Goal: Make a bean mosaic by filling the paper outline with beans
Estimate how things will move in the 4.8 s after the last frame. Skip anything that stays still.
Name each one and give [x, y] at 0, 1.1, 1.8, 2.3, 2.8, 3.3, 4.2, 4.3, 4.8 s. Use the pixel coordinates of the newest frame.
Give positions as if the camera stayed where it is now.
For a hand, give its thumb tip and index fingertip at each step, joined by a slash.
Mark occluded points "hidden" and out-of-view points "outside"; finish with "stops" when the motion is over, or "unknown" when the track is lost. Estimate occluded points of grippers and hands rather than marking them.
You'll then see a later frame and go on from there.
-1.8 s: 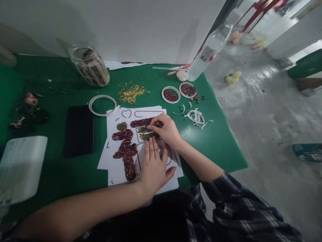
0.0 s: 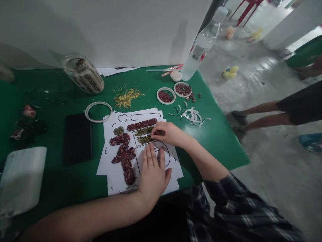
left hand: [171, 168]/[162, 148] [171, 168]/[161, 148] [171, 168]/[161, 147] [172, 166]/[160, 144] [172, 165]/[160, 143] [172, 165]/[160, 141] stops
right hand: [152, 138]/[152, 137] [150, 137]/[150, 137] [152, 133]/[152, 134] [151, 135]/[151, 135] [151, 134]/[150, 136] [153, 130]/[152, 131] [154, 123]/[153, 123] [155, 124]/[153, 124] [153, 128]/[149, 129]

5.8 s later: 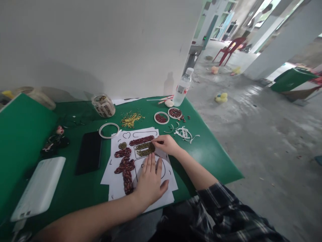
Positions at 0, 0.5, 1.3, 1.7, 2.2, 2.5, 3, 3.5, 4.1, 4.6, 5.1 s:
pinch of green mung beans: hidden hidden hidden hidden hidden [121, 118] [125, 119] [135, 154] [136, 155] [136, 151] [138, 154]
left hand: [168, 180]/[160, 159] [168, 183]/[166, 163] [135, 134]/[139, 132] [116, 119]/[121, 116] [116, 117]/[119, 116] [116, 118]/[119, 116] [120, 119]/[122, 117] [121, 119]/[123, 118] stops
right hand: [154, 143]/[151, 142] [155, 141]/[151, 141] [154, 129]/[151, 129] [129, 129]/[125, 121] [121, 124]/[120, 122] [124, 119]/[122, 121] [128, 120]/[126, 120] [137, 154]/[134, 157] [138, 156]/[134, 157] [137, 153]/[136, 153] [139, 154]/[139, 155]

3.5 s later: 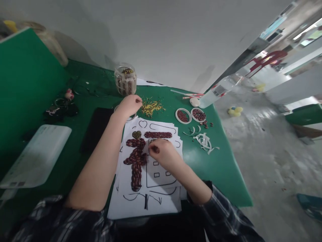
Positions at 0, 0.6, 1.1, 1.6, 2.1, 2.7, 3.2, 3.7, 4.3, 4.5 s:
left hand: [141, 103]/[143, 103] [142, 103]/[143, 103] [142, 104]/[143, 103] [143, 104]/[144, 103] [143, 104]/[144, 103] [143, 104]/[144, 102] [153, 112]/[145, 98] [152, 111]/[149, 109] [149, 104]/[150, 105] [149, 104]/[150, 104]
right hand: [153, 150]/[149, 151] [154, 153]/[149, 151] [153, 148]/[152, 147] [156, 150]/[154, 151] [156, 151]/[155, 151] [188, 118]/[186, 119] [187, 117]/[185, 116] stops

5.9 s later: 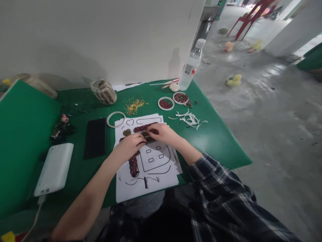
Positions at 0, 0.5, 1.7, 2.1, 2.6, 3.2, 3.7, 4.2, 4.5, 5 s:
pinch of green mung beans: [145, 140] [144, 140] [139, 137] [140, 136] [139, 136] [139, 135] hidden hidden hidden hidden
left hand: [144, 143]/[147, 144] [142, 142]/[146, 144] [137, 138]/[141, 138] [137, 137]/[141, 138] [137, 138]/[141, 139] [137, 137]/[140, 138] [135, 136]/[139, 136] [137, 138]/[141, 139] [137, 138]/[141, 139] [141, 139]/[144, 140]
right hand: [151, 134]/[148, 134] [150, 136]/[146, 136] [144, 143]/[141, 143] [143, 141]/[142, 140] [142, 139]/[142, 138] [140, 144]/[140, 142] [141, 141]/[143, 140] [142, 144]/[144, 140] [141, 145]/[143, 142] [144, 140]/[146, 138]

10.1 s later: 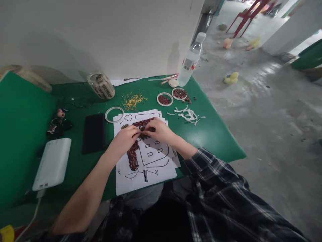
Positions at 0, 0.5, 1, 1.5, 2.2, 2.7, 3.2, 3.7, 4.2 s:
left hand: [139, 133]/[143, 134] [136, 133]/[141, 133] [137, 133]/[141, 132] [136, 132]/[140, 132] [136, 132]/[141, 130] [133, 132]/[142, 128] [133, 132]/[142, 128] [135, 133]/[142, 129] [141, 137]/[141, 125]
right hand: [142, 133]/[145, 133] [141, 138]/[142, 136] [142, 138]/[142, 138] [142, 139]/[141, 138] [143, 133]/[142, 133] [142, 136]/[142, 135] [140, 137]/[141, 136] [140, 138]/[139, 135] [148, 123]/[147, 124]

